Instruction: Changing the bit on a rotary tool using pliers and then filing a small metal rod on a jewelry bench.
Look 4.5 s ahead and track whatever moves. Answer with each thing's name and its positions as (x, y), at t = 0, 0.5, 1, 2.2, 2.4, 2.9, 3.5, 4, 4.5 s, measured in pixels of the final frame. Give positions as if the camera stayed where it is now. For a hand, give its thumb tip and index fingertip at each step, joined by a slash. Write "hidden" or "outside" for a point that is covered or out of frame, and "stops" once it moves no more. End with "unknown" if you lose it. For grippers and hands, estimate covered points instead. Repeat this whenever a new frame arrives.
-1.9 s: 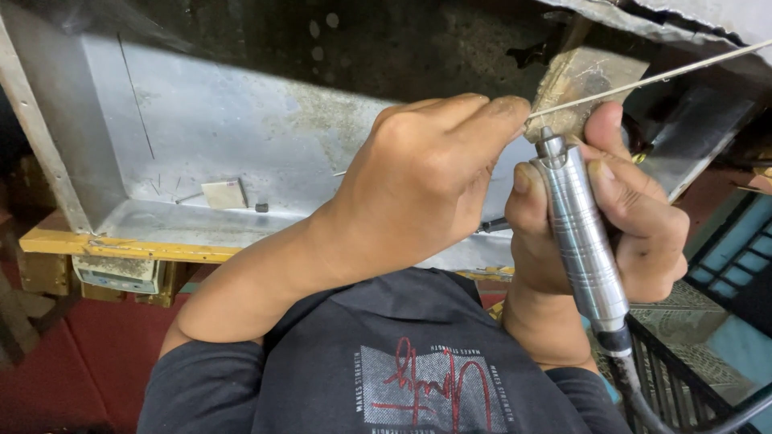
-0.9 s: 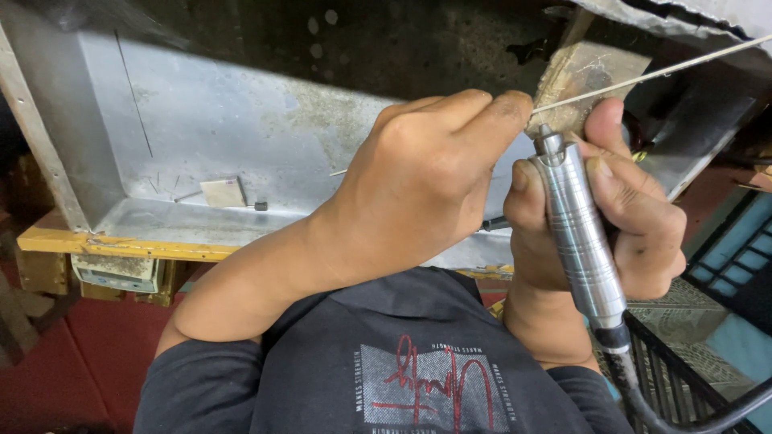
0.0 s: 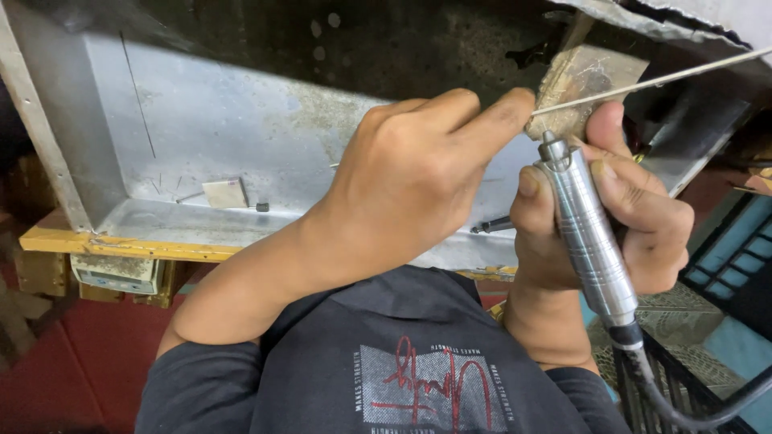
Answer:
left hand: (469, 137)/(522, 101) (481, 135)/(519, 124) (475, 144)/(520, 121) (483, 147)/(518, 121) (478, 142)/(517, 123) (484, 137)/(519, 123) (479, 147)/(518, 125) (483, 137)/(520, 124) (483, 146)/(521, 115)

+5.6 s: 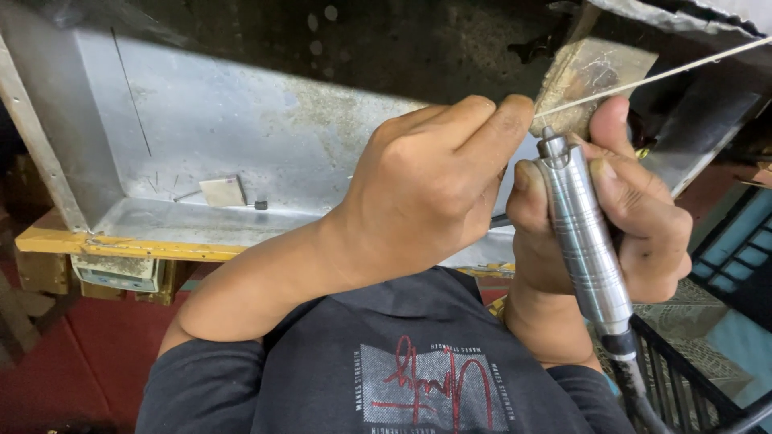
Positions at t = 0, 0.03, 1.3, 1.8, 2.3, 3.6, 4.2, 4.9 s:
left hand: (487, 137)/(522, 118) (485, 137)/(522, 118) (491, 136)/(522, 116) (503, 131)/(528, 100) (481, 143)/(523, 115) (478, 140)/(518, 119) (492, 137)/(521, 110) (464, 138)/(535, 85)
right hand: (522, 181)/(609, 187) (520, 181)/(608, 187) (525, 164)/(602, 187) (527, 190)/(606, 192) (525, 182)/(606, 192) (526, 183)/(606, 192) (511, 182)/(607, 188) (536, 192)/(611, 197)

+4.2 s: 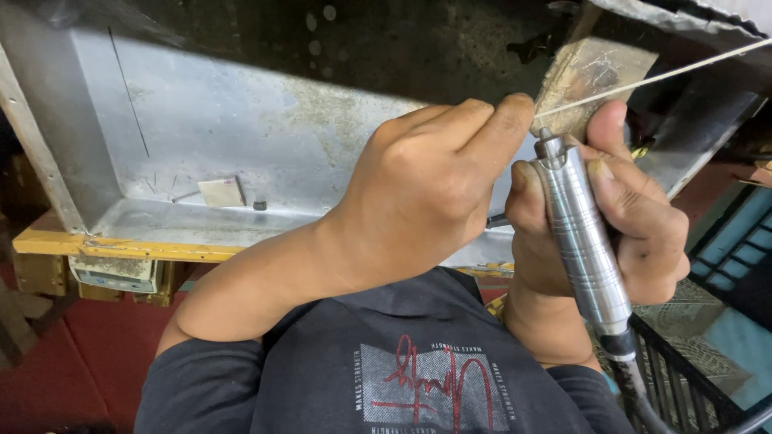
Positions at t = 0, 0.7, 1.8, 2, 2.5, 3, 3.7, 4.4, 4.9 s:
left hand: (492, 137)/(520, 110) (463, 138)/(535, 85) (484, 132)/(522, 114) (485, 135)/(523, 113) (487, 138)/(524, 116) (481, 141)/(523, 117) (483, 141)/(520, 120) (483, 143)/(523, 118) (491, 138)/(526, 115)
right hand: (511, 182)/(606, 188) (536, 193)/(611, 197) (519, 180)/(606, 190) (531, 181)/(608, 190) (518, 181)/(602, 192) (528, 181)/(604, 190) (530, 181)/(611, 190) (532, 176)/(609, 189) (515, 180)/(604, 192)

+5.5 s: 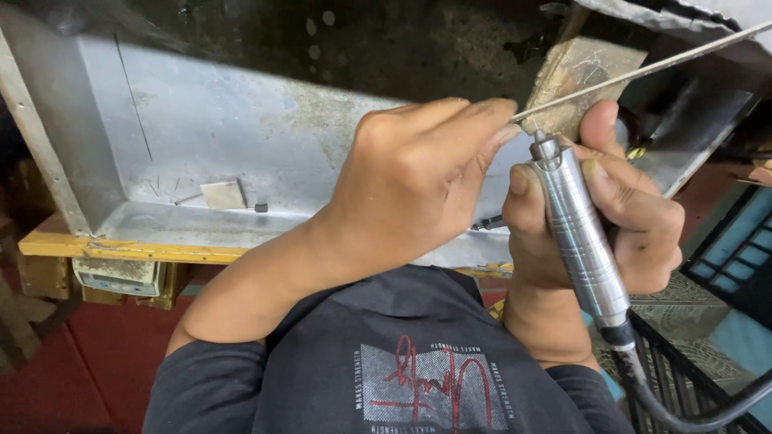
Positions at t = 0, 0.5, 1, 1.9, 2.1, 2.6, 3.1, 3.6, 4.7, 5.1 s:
left hand: (499, 129)/(512, 118) (472, 144)/(508, 127) (480, 139)/(517, 113) (471, 142)/(509, 121) (471, 143)/(512, 119) (499, 126)/(511, 124) (473, 139)/(511, 123) (471, 137)/(514, 115) (478, 136)/(511, 117) (470, 138)/(519, 97)
right hand: (520, 177)/(601, 187) (517, 174)/(600, 185) (516, 164)/(596, 189) (508, 165)/(592, 184) (514, 162)/(593, 183) (528, 181)/(605, 188) (518, 179)/(600, 183) (517, 165)/(597, 187) (512, 163)/(593, 186) (528, 181)/(599, 187)

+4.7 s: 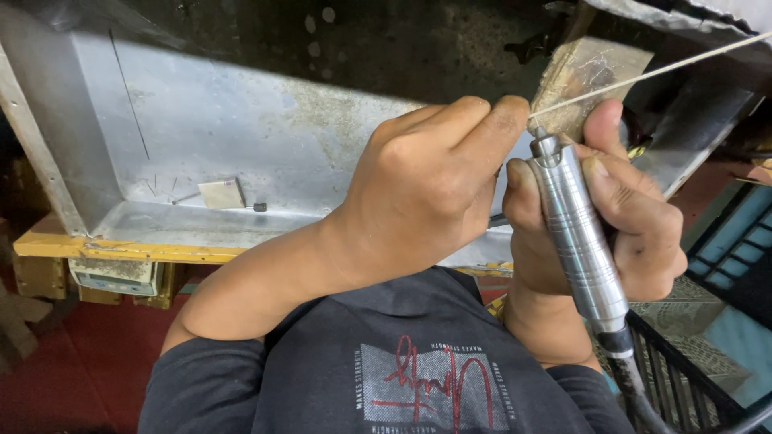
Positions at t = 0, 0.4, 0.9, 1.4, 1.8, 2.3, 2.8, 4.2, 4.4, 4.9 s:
left hand: (481, 137)/(515, 118) (473, 138)/(524, 97) (475, 146)/(512, 133) (478, 139)/(517, 121) (477, 146)/(516, 123) (478, 139)/(517, 121) (483, 143)/(515, 123) (482, 134)/(523, 115) stops
right hand: (516, 165)/(598, 188) (532, 183)/(604, 189) (526, 179)/(606, 187) (514, 177)/(601, 187) (519, 179)/(601, 188) (511, 181)/(599, 189) (521, 162)/(598, 188) (527, 181)/(606, 188) (526, 181)/(604, 187) (516, 175)/(602, 188)

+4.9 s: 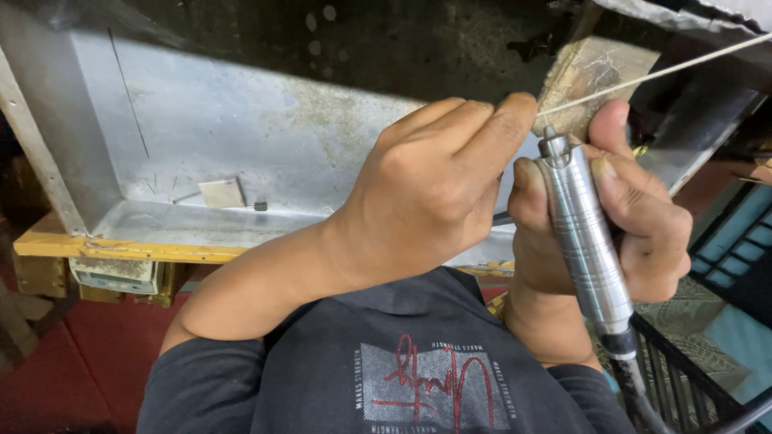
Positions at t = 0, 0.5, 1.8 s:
silver rotary tool handpiece: (586, 236) (585, 238) (616, 295)
long thin metal rod: (584, 99) (585, 100) (614, 107)
left hand: (489, 130)/(528, 111) (481, 134)/(526, 120) (509, 155)/(522, 161)
right hand: (519, 177)/(606, 190) (525, 183)/(605, 191) (584, 274)/(631, 252)

